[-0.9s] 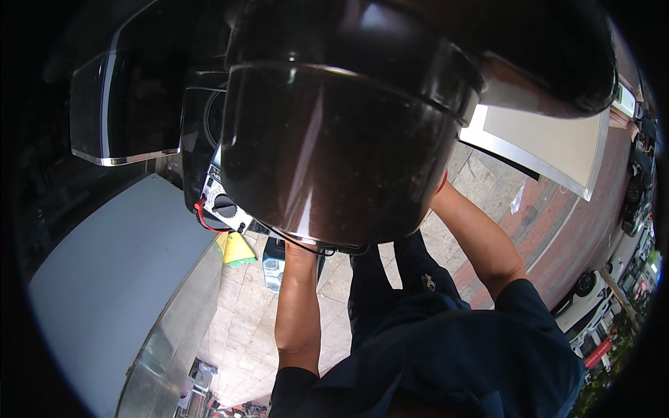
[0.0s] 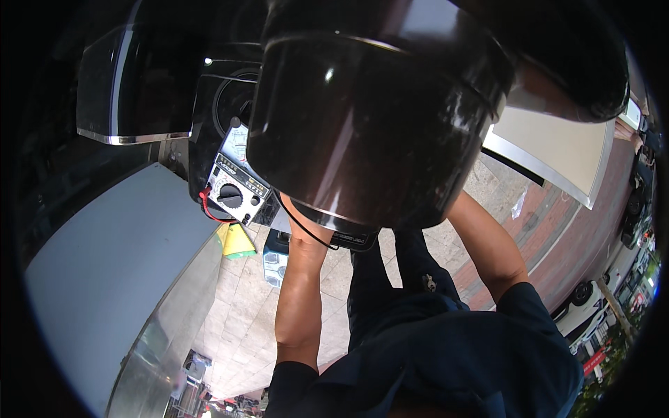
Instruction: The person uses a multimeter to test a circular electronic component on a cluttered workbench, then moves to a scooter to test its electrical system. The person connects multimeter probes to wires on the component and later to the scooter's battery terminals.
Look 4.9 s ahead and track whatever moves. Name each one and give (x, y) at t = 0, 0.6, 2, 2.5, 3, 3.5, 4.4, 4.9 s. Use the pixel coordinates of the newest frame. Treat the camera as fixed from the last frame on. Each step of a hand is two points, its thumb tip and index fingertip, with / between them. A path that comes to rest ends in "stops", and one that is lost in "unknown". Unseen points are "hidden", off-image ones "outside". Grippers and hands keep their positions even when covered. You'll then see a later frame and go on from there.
multimeter probe with red lead: hidden hidden hidden (436, 171) (435, 174) (437, 154) (424, 177) (414, 198)
left hand: (321, 172)/(317, 150) (306, 173)/(308, 153) (331, 173)/(318, 155) (334, 173)/(320, 153) (332, 174)/(323, 153) (315, 163)/(315, 168) (312, 180)/(309, 167) (318, 200)/(317, 187)

